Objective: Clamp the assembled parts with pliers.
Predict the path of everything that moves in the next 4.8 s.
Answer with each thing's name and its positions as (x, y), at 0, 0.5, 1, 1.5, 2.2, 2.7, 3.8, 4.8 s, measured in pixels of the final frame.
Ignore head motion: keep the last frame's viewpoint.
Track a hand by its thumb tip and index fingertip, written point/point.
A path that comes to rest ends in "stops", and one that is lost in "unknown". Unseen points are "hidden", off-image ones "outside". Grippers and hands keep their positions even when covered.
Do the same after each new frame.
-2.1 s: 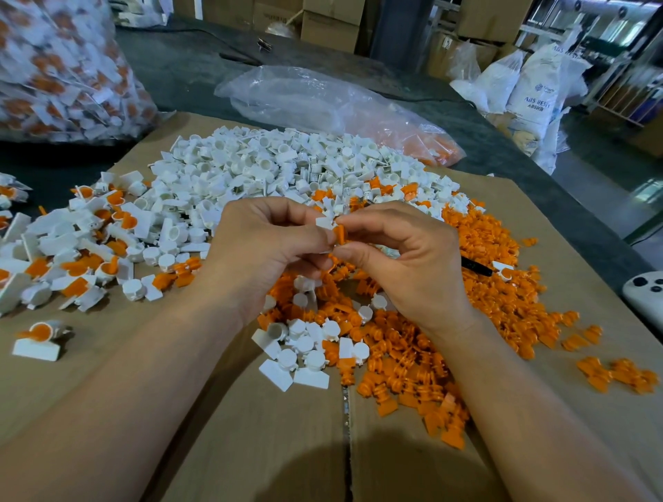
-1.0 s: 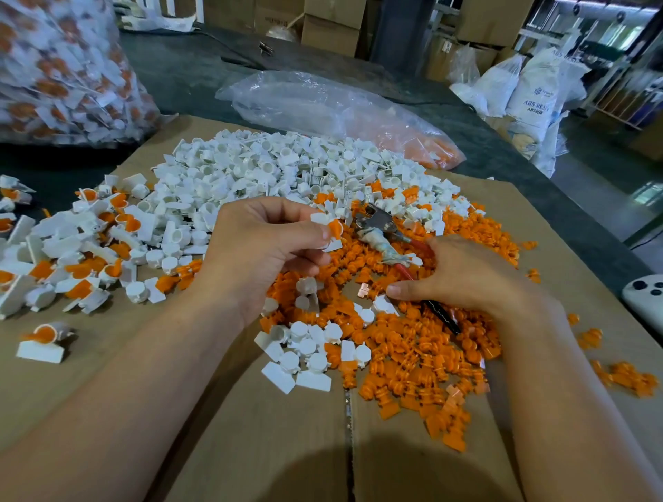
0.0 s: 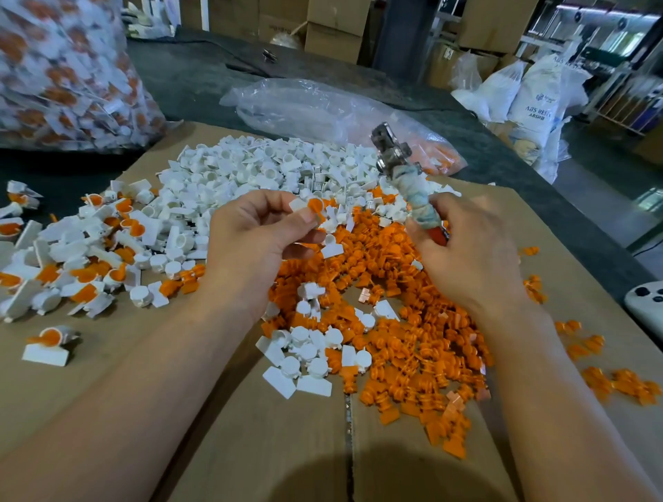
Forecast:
pliers with cloth-wrapped handle: (416, 197) (359, 225) (358, 229) (357, 230) (352, 236) (348, 238) (385, 241) (382, 248)
white plastic part: (306, 208) (287, 191) (290, 191) (290, 192) (286, 198) (284, 198) (315, 224) (312, 219)
orange plastic part: (316, 207) (298, 186) (303, 189) (303, 191) (298, 198) (294, 198) (323, 220) (319, 215)
left hand: (313, 212)/(307, 208) (298, 192)/(293, 191) (304, 193)/(300, 192) (308, 195)/(301, 191) (299, 202)/(297, 198) (296, 206)/(295, 200) (310, 215)/(312, 220) (308, 219)/(307, 211)
right hand: (405, 214)/(414, 205) (352, 247)/(359, 208) (350, 251)/(357, 224) (349, 259)/(366, 249) (346, 264)/(360, 258) (346, 268)/(363, 259) (366, 263)/(403, 234) (365, 272)/(396, 235)

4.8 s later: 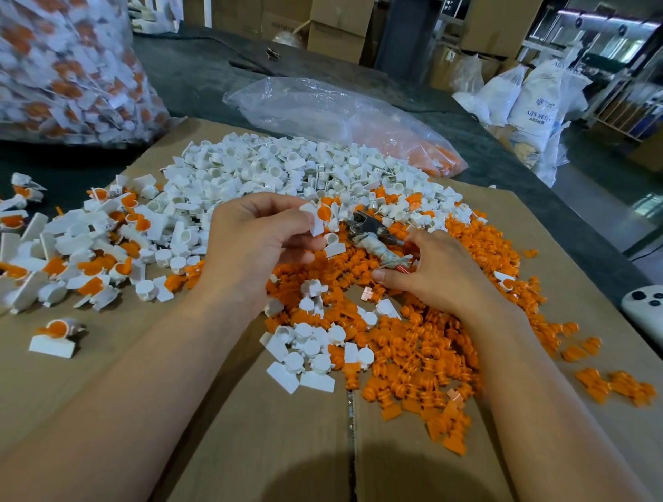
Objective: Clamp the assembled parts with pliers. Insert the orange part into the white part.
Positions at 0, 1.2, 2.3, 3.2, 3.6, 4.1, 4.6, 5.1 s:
white plastic part: hidden hidden (271, 209) (329, 239) (329, 245) (331, 242) (346, 243) (351, 244)
orange plastic part: hidden hidden hidden hidden (367, 230) (349, 239) (360, 241) (360, 243)
left hand: (314, 217)/(312, 209) (201, 167)/(208, 165) (269, 213)/(282, 195) (339, 248)/(342, 222) (332, 248)/(333, 236) (337, 249)/(340, 230) (347, 262)/(360, 222) (353, 264)/(364, 227)
right hand: (367, 271)/(398, 234) (364, 272)/(397, 232) (371, 242)/(394, 218) (347, 264)/(342, 254) (364, 230)/(356, 216) (347, 238)/(348, 224) (357, 236)/(364, 243) (356, 239)/(363, 255)

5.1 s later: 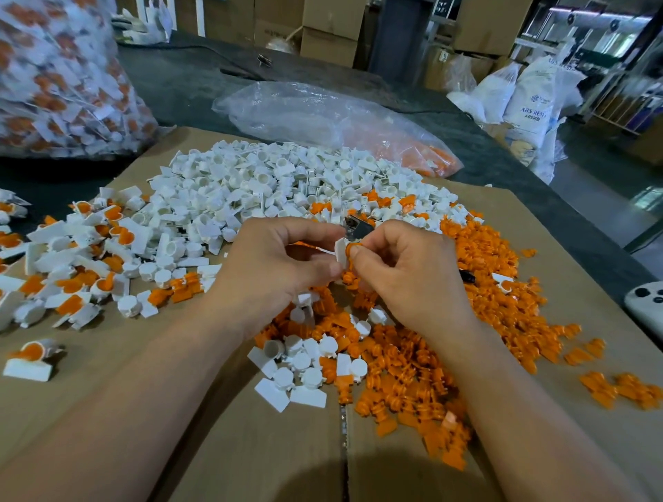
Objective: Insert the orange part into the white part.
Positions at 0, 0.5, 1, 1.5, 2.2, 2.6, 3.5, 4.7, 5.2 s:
white plastic part: (340, 252) (339, 247) (323, 238) (331, 247) (324, 246) (325, 241) (326, 244) stops
orange plastic part: (350, 249) (349, 248) (336, 248) (344, 247) (338, 253) (339, 251) (341, 253) stops
left hand: (343, 272)/(353, 233) (347, 266)/(354, 231) (330, 249)/(337, 229) (335, 254)/(341, 249) (336, 258)/(339, 250) (336, 255)/(339, 248) (337, 257)/(331, 242) (342, 260)/(330, 240) (342, 262)/(330, 245)
right hand: (346, 245)/(353, 262) (344, 245)/(349, 256) (323, 263)/(327, 222) (336, 252)/(344, 218) (330, 261)/(331, 236) (328, 263)/(332, 224) (329, 264)/(333, 223) (332, 264)/(335, 221) (332, 265)/(331, 227)

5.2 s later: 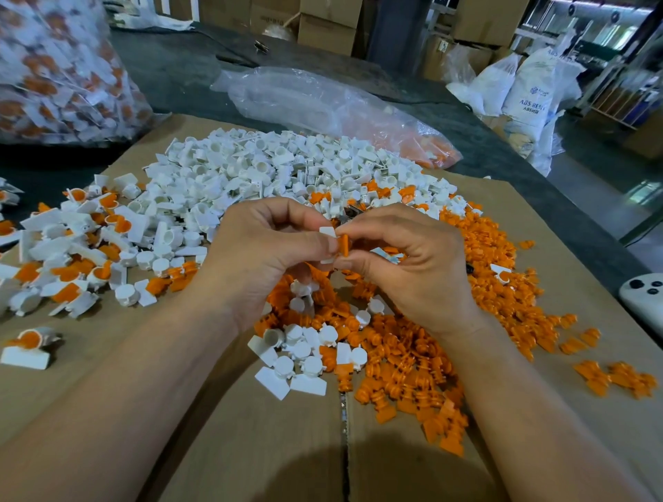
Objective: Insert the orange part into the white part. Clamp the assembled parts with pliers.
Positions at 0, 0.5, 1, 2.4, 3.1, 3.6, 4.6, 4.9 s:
pliers with cloth-wrapped handle: (383, 250) (383, 250) (384, 249) (356, 215) (356, 220) (353, 223) (346, 232) (347, 232)
white plastic part: (328, 235) (317, 223) (323, 230) (282, 183) (285, 187) (284, 190) (282, 198) (282, 198)
orange plastic part: (344, 244) (329, 226) (333, 233) (296, 181) (300, 187) (298, 192) (294, 200) (294, 200)
left hand: (343, 251)/(331, 234) (325, 232)/(312, 216) (326, 236)/(316, 223) (293, 187)/(275, 174) (299, 191)/(284, 176) (296, 193)/(282, 182) (295, 199)/(283, 189) (295, 198)/(281, 188)
right hand: (333, 254)/(332, 216) (385, 265)/(409, 227) (366, 285)/(402, 232) (350, 246)/(357, 197) (352, 248)/(359, 219) (347, 256)/(363, 247) (344, 265)/(357, 254) (346, 265)/(356, 255)

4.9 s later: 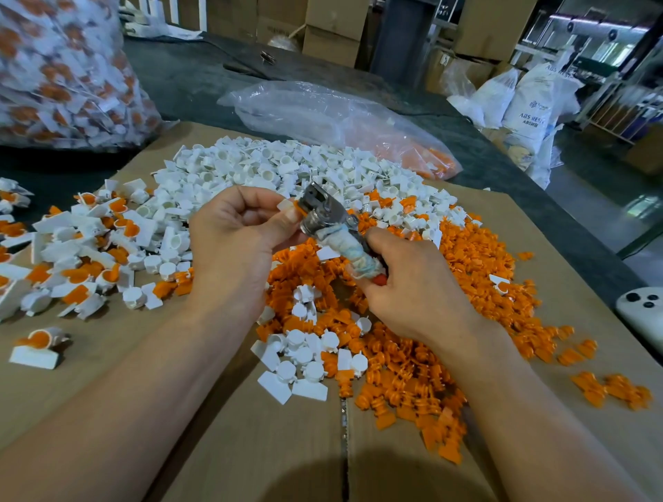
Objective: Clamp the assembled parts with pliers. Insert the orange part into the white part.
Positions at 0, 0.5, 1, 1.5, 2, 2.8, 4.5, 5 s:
pliers with cloth-wrapped handle: (350, 244) (350, 245) (350, 246) (364, 234) (391, 239) (379, 255) (363, 235) (363, 235)
white plastic part: (287, 208) (287, 208) (287, 210) (290, 208) (309, 227) (327, 243) (244, 183) hidden
orange plastic part: (298, 210) (298, 210) (299, 212) (300, 205) (317, 222) (335, 240) (234, 170) hidden
left hand: (300, 208)/(287, 199) (300, 210)/(288, 199) (299, 212)/(288, 199) (300, 209)/(283, 199) (308, 217)/(306, 213) (326, 232)/(327, 225) (227, 182)/(238, 189) unknown
right hand: (347, 274)/(358, 264) (348, 275)/(359, 266) (350, 277)/(356, 266) (343, 263)/(382, 258) (366, 257)/(405, 243) (357, 273)/(393, 239) (353, 234)/(358, 195) (357, 236)/(359, 205)

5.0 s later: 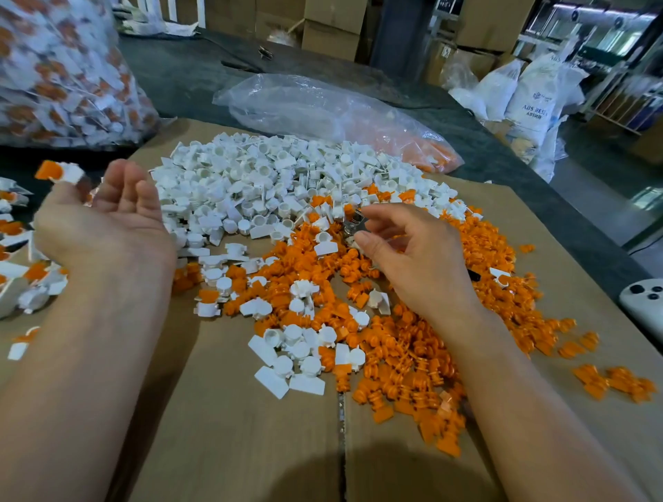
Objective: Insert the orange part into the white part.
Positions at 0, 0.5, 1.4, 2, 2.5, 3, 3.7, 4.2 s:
orange plastic part: hidden hidden hidden hidden (360, 242) (359, 236) (348, 236) (345, 235)
right hand: (354, 229)/(355, 198) (346, 239)/(348, 217) (351, 251)/(352, 240) (337, 261)/(337, 246) (352, 242)/(355, 236) (346, 242)/(354, 219) (335, 242)/(343, 223) (332, 238)/(342, 212)

